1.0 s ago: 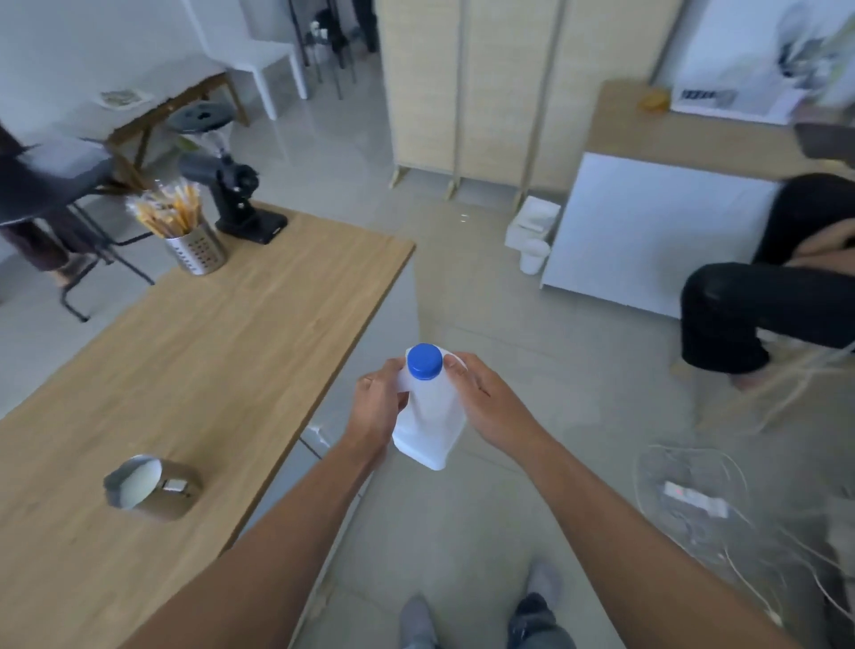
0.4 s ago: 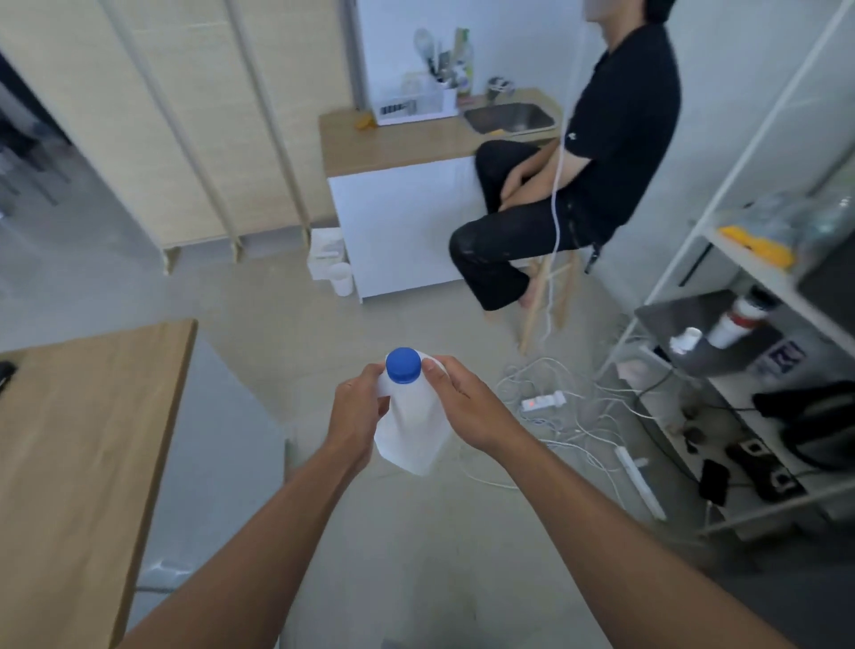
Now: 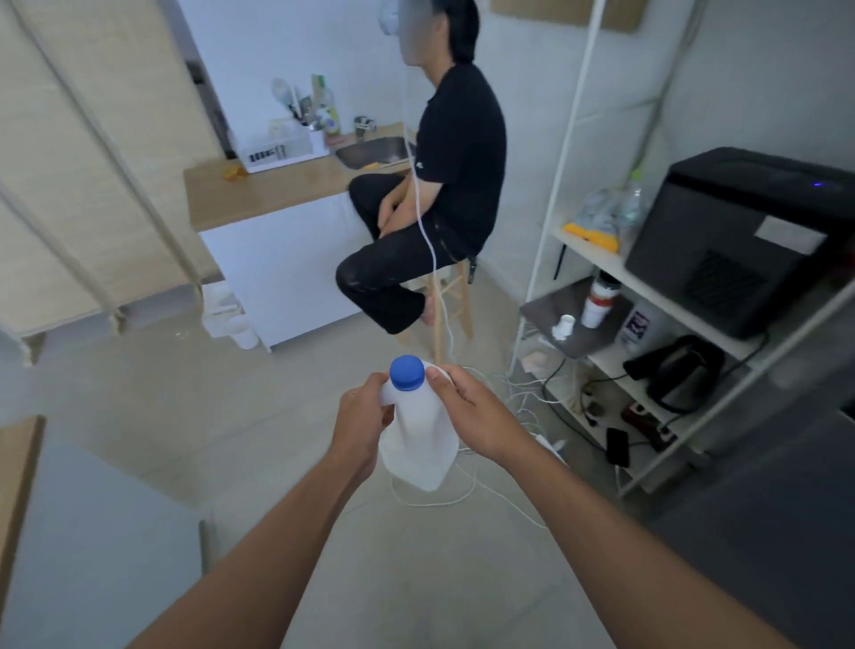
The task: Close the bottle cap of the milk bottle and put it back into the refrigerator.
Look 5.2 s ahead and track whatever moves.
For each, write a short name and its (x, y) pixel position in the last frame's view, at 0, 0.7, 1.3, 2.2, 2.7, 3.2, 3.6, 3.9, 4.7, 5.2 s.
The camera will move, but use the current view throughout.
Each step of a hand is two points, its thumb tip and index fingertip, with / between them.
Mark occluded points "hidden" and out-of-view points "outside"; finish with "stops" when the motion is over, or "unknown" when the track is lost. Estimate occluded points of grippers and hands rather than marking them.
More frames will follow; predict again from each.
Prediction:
white milk bottle with blue cap: (418, 428) (662, 421) (749, 415) (743, 439) (798, 563) outside outside outside hidden hidden
gray lower refrigerator door: (782, 549) (782, 549) (782, 549) outside outside outside outside outside outside outside
left hand: (386, 383)/(406, 392) (645, 366)/(656, 383) (765, 355)/(760, 377) (785, 403)/(774, 427) outside/(812, 562) outside outside outside outside outside
right hand: (434, 365)/(424, 378) (718, 368)/(685, 372) outside outside outside outside outside outside outside outside

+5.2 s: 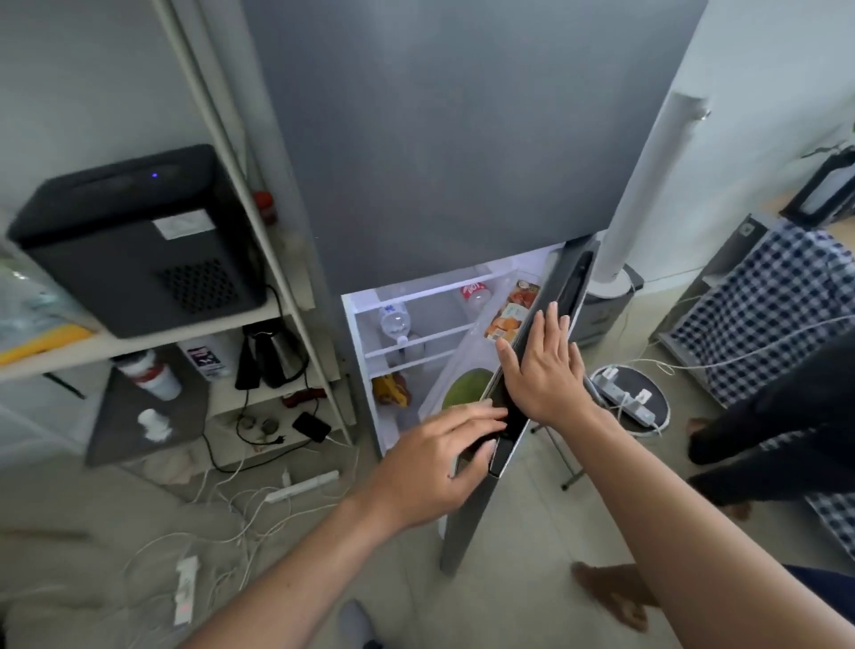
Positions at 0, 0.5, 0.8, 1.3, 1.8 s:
gray lower refrigerator door: (512, 404) (483, 392) (472, 380) (463, 371) (461, 369)
left hand: (490, 437)/(504, 418) (419, 403)/(418, 367) (406, 394)/(400, 350) (382, 340)/(370, 301) (380, 337)/(371, 290)
right hand: (501, 335)/(543, 310) (457, 354)/(489, 322) (434, 344)/(456, 311) (417, 321)/(431, 287) (405, 322)/(426, 281)

